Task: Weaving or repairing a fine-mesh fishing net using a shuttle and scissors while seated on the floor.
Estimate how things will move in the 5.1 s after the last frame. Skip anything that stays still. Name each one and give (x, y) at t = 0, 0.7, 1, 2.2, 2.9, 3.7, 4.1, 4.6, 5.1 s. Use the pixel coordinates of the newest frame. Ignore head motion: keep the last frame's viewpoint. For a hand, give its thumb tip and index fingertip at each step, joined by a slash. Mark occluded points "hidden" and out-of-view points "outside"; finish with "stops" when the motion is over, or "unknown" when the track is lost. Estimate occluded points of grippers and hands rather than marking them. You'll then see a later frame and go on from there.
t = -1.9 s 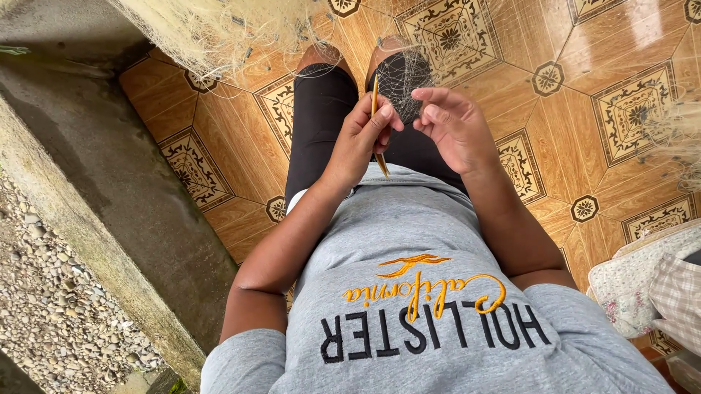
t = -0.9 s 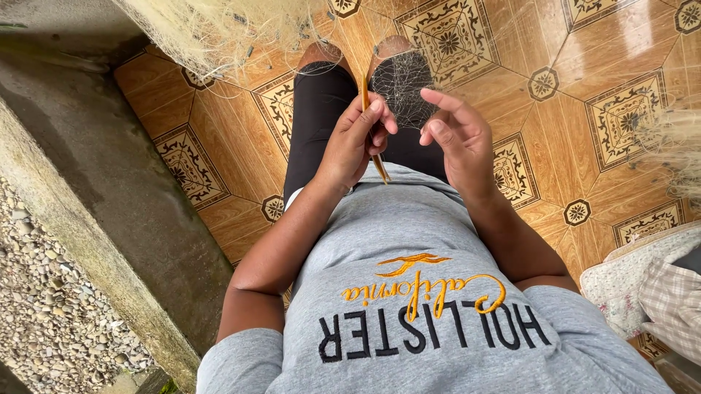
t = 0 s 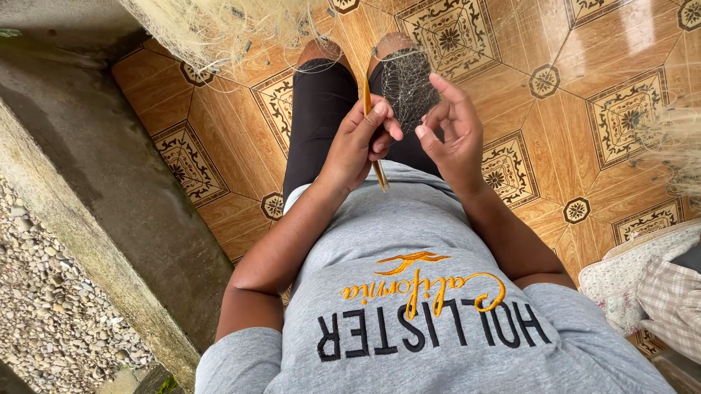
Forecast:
yellow netting shuttle: (370, 134) (370, 135) (374, 142) (365, 114) (358, 125) (356, 131) (356, 124) (364, 127) (364, 125)
fine-mesh fishing net: (409, 83) (407, 82) (409, 85) (410, 76) (399, 84) (389, 89) (387, 88) (394, 89) (394, 88)
left hand: (379, 103)/(387, 113) (377, 102)/(385, 113) (386, 111)/(392, 122) (395, 105)/(395, 100) (367, 103)/(374, 110) (364, 107)/(370, 111) (364, 99)/(371, 105) (374, 102)/(381, 109) (373, 102)/(379, 107)
right hand: (418, 125)/(437, 77) (414, 135)/(430, 86) (410, 129)/(431, 83) (399, 134)/(426, 83) (418, 136)/(419, 107) (414, 127)/(410, 95) (421, 128)/(418, 129) (425, 124)/(452, 117) (430, 128)/(418, 100)

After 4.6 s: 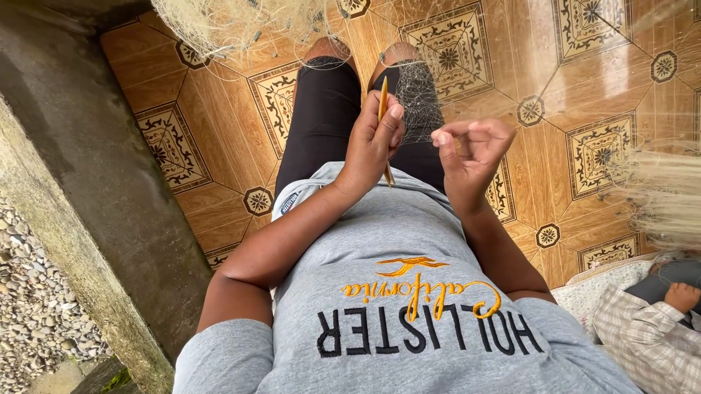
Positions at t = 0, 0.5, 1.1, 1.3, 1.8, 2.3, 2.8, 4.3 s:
yellow netting shuttle: (382, 128) (382, 126) (384, 127) (384, 128) (383, 128) (377, 113) (407, 134) (405, 133)
fine-mesh fishing net: (417, 94) (418, 94) (420, 90) (420, 90) (422, 91) (438, 83) stops
left hand: (396, 104)/(401, 112) (395, 104)/(400, 110) (399, 106)/(403, 112) (398, 105)/(402, 111) (397, 105)/(401, 112) (386, 91)/(384, 81) (405, 134)/(414, 128) (423, 132)/(439, 124)
right hand: (443, 132)/(471, 129) (449, 136)/(441, 108) (445, 134)/(430, 115) (438, 134)/(430, 116) (433, 121)/(431, 112) (433, 124)/(426, 122) (434, 121)/(428, 118) (409, 160)/(417, 130)

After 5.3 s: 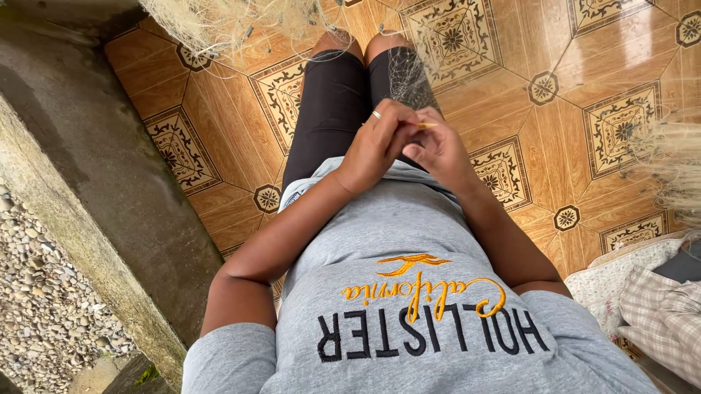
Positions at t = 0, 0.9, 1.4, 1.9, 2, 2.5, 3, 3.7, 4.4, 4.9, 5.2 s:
yellow netting shuttle: (403, 126) (434, 154) (434, 168) (421, 174) (417, 187) (387, 130) (386, 124) (380, 141) stops
fine-mesh fishing net: (410, 77) (423, 69) (426, 68) (432, 68) (432, 69) (434, 73) (435, 75) (443, 76) stops
left hand: (420, 126)/(419, 118) (442, 197)/(455, 189) (445, 216)/(456, 203) (447, 219)/(454, 204) (441, 208)/(448, 193) (415, 128)/(417, 120) (423, 126)/(422, 121) (423, 124)/(421, 125) (426, 127)/(426, 129) (422, 125)/(424, 124) (422, 125)/(422, 125)
right hand: (406, 151)/(405, 129) (487, 121)/(415, 95) (441, 122)/(421, 98) (432, 113)/(430, 105) (432, 112)/(429, 106) (441, 114)/(436, 113) (438, 114)/(435, 110) (437, 118)/(459, 117) (415, 137)/(428, 126) (408, 141)/(414, 135) (414, 136)/(418, 131)

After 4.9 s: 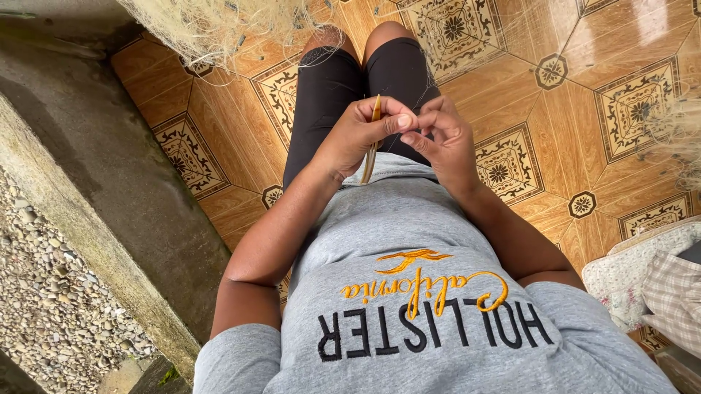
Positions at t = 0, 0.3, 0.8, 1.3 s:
left hand: (412, 119)/(414, 117) (412, 119)/(412, 119) (417, 123)/(417, 120) (409, 116)/(411, 100)

